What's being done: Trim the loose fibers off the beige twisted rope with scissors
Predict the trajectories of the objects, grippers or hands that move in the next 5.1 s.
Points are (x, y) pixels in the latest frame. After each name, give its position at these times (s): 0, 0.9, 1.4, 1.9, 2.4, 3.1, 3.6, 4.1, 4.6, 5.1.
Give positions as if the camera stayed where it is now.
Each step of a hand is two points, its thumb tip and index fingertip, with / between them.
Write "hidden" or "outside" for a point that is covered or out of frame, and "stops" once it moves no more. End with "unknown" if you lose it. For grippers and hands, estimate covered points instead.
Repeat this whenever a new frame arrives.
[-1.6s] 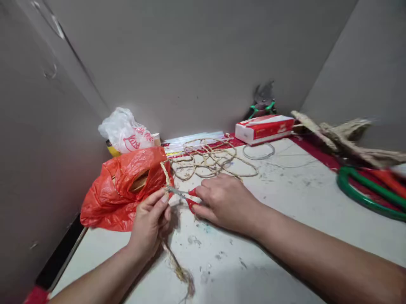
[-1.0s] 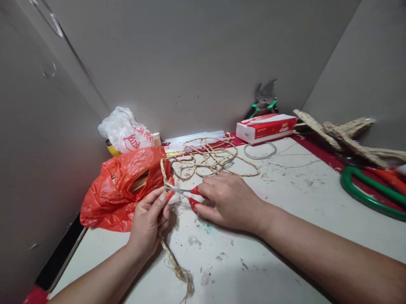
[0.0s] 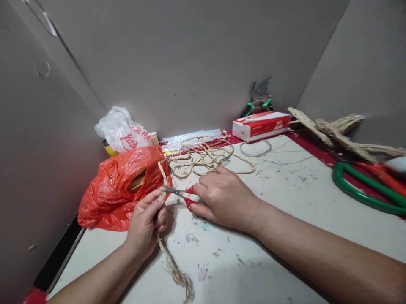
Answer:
red-handled scissors: (183, 195) (185, 192) (184, 194) (185, 191) (187, 191) (191, 193) (185, 192) (189, 178) (186, 183) (188, 180)
left hand: (165, 197)/(166, 196) (165, 195)/(166, 192) (164, 194)/(164, 190) (168, 196)/(165, 188) (161, 193)/(170, 192) (170, 198)/(175, 191) (187, 223)/(202, 236) (177, 203)/(185, 201) (183, 207)/(189, 213) (174, 198)/(183, 200)
right hand: (191, 202)/(201, 197) (193, 197)/(201, 197) (193, 201)/(201, 199) (192, 197)/(201, 197) (193, 199)/(204, 201) (195, 203)/(208, 208) (181, 204)/(191, 210) (193, 192)/(202, 198) (191, 196)/(191, 202) (194, 192)/(200, 199)

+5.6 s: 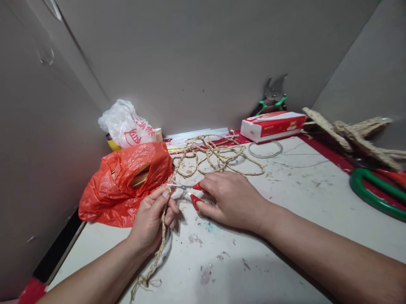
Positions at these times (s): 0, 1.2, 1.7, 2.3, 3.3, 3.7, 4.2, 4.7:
left hand: (171, 190)/(174, 204) (170, 193)/(174, 187) (169, 193)/(173, 192) (173, 195)/(175, 195) (173, 193)/(174, 185) (173, 192)/(172, 185) (172, 194)/(173, 185) (178, 201)/(183, 186)
right hand: (198, 200)/(205, 197) (199, 198)/(207, 198) (199, 200)/(205, 195) (198, 201)/(205, 196) (196, 202)/(204, 198) (196, 200)/(205, 200) (197, 203)/(205, 203) (199, 197)/(206, 207)

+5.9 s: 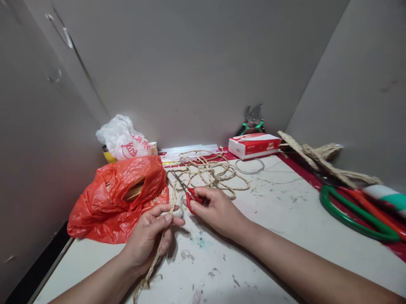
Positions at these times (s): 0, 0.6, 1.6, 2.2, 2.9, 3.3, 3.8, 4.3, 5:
red-handled scissors: (187, 192) (184, 205) (185, 206) (184, 211) stops
left hand: (172, 214)/(174, 210) (165, 206)/(166, 200) (164, 206)/(165, 198) (165, 206)/(164, 200) (165, 208)/(165, 200) (164, 206)/(163, 201) (167, 209)/(168, 210) (166, 210)/(168, 204) (165, 207)/(171, 199)
right hand: (193, 203)/(200, 209) (190, 213)/(196, 208) (191, 212)/(200, 214) (188, 220)/(196, 214) (189, 214)/(200, 216) (190, 219)/(196, 213) (189, 219)/(199, 219) (190, 215)/(201, 220) (189, 215)/(198, 215)

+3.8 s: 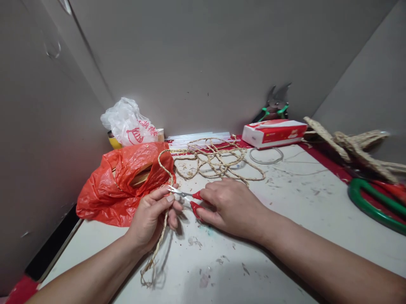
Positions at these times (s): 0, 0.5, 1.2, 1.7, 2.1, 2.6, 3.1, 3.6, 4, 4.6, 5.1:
left hand: (175, 196)/(175, 197) (174, 197)/(176, 190) (173, 194)/(179, 186) (174, 194)/(179, 186) (176, 195)/(180, 189) (173, 193)/(176, 188) (173, 193)/(175, 190) (181, 199)/(181, 195) (176, 194)/(184, 196) (179, 194)/(178, 183) (180, 197)/(177, 179)
right hand: (197, 207)/(207, 207) (199, 203)/(210, 208) (197, 202)/(206, 203) (199, 203)/(207, 200) (198, 205)/(208, 204) (198, 203)/(210, 206) (199, 206)/(205, 201) (197, 204)/(207, 204) (198, 206)/(208, 202) (197, 206)/(205, 197) (196, 207)/(205, 203)

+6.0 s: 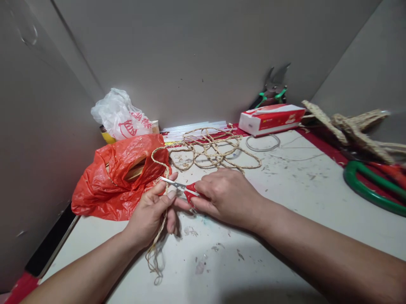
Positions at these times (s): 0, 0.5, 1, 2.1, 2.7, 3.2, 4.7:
red-handled scissors: (185, 188) (188, 188) (191, 178) (190, 180) (184, 178) (195, 165) (196, 160)
beige twisted rope: (193, 158) (195, 157) (194, 157) (194, 156) (197, 159) (201, 156) (207, 152)
left hand: (176, 192)/(175, 174) (170, 192)/(175, 173) (169, 192)/(179, 175) (166, 189)/(175, 196) (177, 209)/(185, 193) (145, 173)/(148, 173) (187, 209)/(183, 199)
right hand: (190, 198)/(202, 198) (194, 198)/(201, 193) (195, 184)/(205, 191) (196, 187)/(209, 192) (189, 188)/(192, 199) (200, 177)/(205, 185) (193, 172)/(204, 183)

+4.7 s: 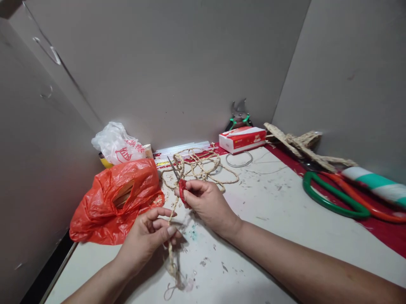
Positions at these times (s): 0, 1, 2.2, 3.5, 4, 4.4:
red-handled scissors: (180, 182) (182, 184) (180, 198) (177, 205) (180, 197) (179, 203)
beige twisted rope: (189, 175) (185, 177) (179, 178) stops
left hand: (175, 226)/(173, 217) (174, 226)/(184, 220) (155, 206)/(160, 195) (153, 203)/(159, 212) (162, 209)/(163, 204) (153, 200)/(157, 195)
right hand: (178, 192)/(188, 202) (182, 195)/(190, 204) (183, 205)/(194, 209) (184, 215)/(196, 218) (185, 205)/(197, 211) (184, 209)/(190, 205)

